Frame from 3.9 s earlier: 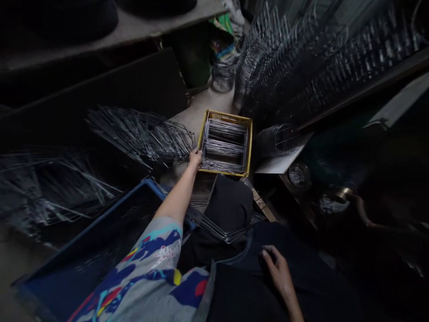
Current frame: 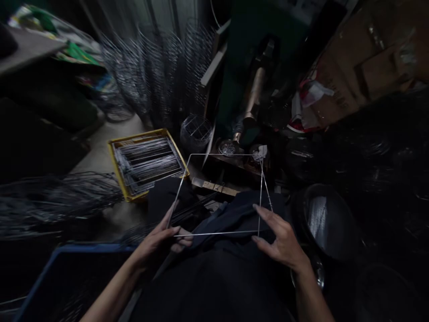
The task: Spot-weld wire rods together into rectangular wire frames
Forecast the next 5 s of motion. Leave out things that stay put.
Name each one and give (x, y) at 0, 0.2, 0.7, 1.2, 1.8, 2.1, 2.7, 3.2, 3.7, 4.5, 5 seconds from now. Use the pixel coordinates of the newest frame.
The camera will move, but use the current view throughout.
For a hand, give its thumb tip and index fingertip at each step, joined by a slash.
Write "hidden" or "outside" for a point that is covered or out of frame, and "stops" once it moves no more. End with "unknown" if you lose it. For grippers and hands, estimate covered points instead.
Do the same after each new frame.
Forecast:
rectangular wire frame: (220, 193) (216, 191) (223, 195) (223, 193) (235, 193) (236, 194) (236, 197) (234, 193) (233, 184) (236, 119) (236, 116)
straight wire rod: (261, 197) (286, 187) (277, 188) (256, 191) (242, 190) (239, 193) (238, 196) (237, 193) (237, 184) (236, 117) (236, 115)
left hand: (181, 229)/(174, 207) (178, 227)/(170, 206) (182, 226)/(175, 203) (181, 225)/(176, 202) (194, 226)/(189, 203) (193, 227)/(195, 204) (187, 237)/(187, 209) (187, 232)/(190, 206) (191, 224)/(191, 197) (206, 141)/(204, 127) (205, 138)/(203, 125)
right hand: (258, 238)/(258, 207) (272, 234)/(279, 204) (274, 224)/(277, 199) (255, 227)/(252, 201) (240, 238)/(238, 208) (237, 242)/(233, 211) (238, 250)/(231, 217) (237, 245)/(230, 213) (234, 234)/(231, 207) (245, 147)/(246, 138) (245, 145)/(247, 137)

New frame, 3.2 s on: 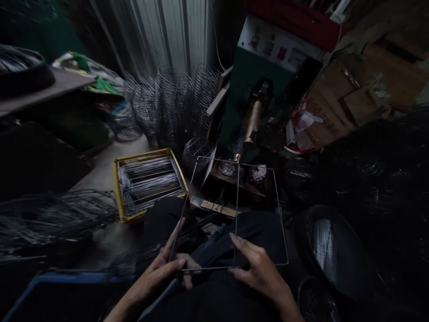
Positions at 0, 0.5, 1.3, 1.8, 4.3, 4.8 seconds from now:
rectangular wire frame: (234, 213) (233, 204) (236, 142) (236, 139) (249, 207) (246, 196)
straight wire rod: (237, 213) (237, 204) (237, 140) (237, 138) hidden hidden
left hand: (184, 256)/(189, 227) (189, 247)/(190, 217) (208, 162)/(207, 149) (208, 159)/(207, 147) unknown
right hand: (236, 274)/(230, 235) (233, 259)/(230, 229) (245, 167)/(246, 158) (245, 165)/(246, 158) (283, 251)/(276, 254) (314, 289)/(314, 295)

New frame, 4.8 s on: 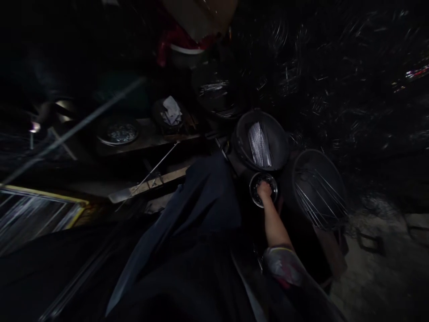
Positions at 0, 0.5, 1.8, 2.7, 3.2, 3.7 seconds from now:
rectangular wire frame: (132, 170) (121, 159) (77, 151) (60, 151) (52, 156) (71, 139)
right hand: (258, 182)/(259, 186) (255, 179)/(257, 183) (38, 156)/(70, 162) (16, 147)/(58, 152) (7, 144)/(44, 147) (26, 136)/(62, 144)

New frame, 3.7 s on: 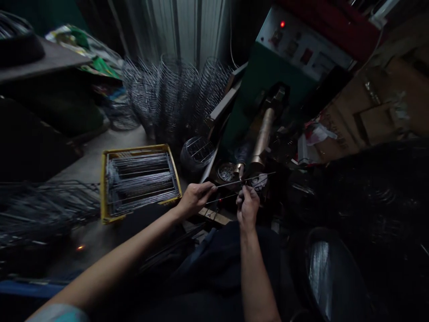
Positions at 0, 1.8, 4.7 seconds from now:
rectangular wire frame: (238, 185) (126, 181) hidden
left hand: (215, 190)/(211, 197) (112, 211)/(111, 214) (146, 303)/(156, 263)
right hand: (244, 186)/(244, 192) (192, 262)/(192, 263) (331, 285)/(324, 278)

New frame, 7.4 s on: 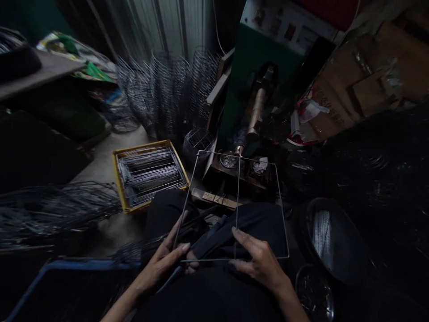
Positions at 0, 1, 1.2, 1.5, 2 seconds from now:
rectangular wire frame: (233, 206) (240, 159) (241, 141) (240, 133) (239, 132)
straight wire rod: (237, 206) (242, 159) (243, 140) (241, 132) (240, 131)
left hand: (189, 242)/(184, 219) (207, 184)/(199, 167) (212, 159)/(206, 146) (211, 149)/(206, 138) (211, 148)/(203, 137)
right hand: (234, 264)/(232, 229) (238, 197)/(241, 177) (243, 171)/(248, 155) (246, 161)/(249, 149) (245, 158)/(248, 151)

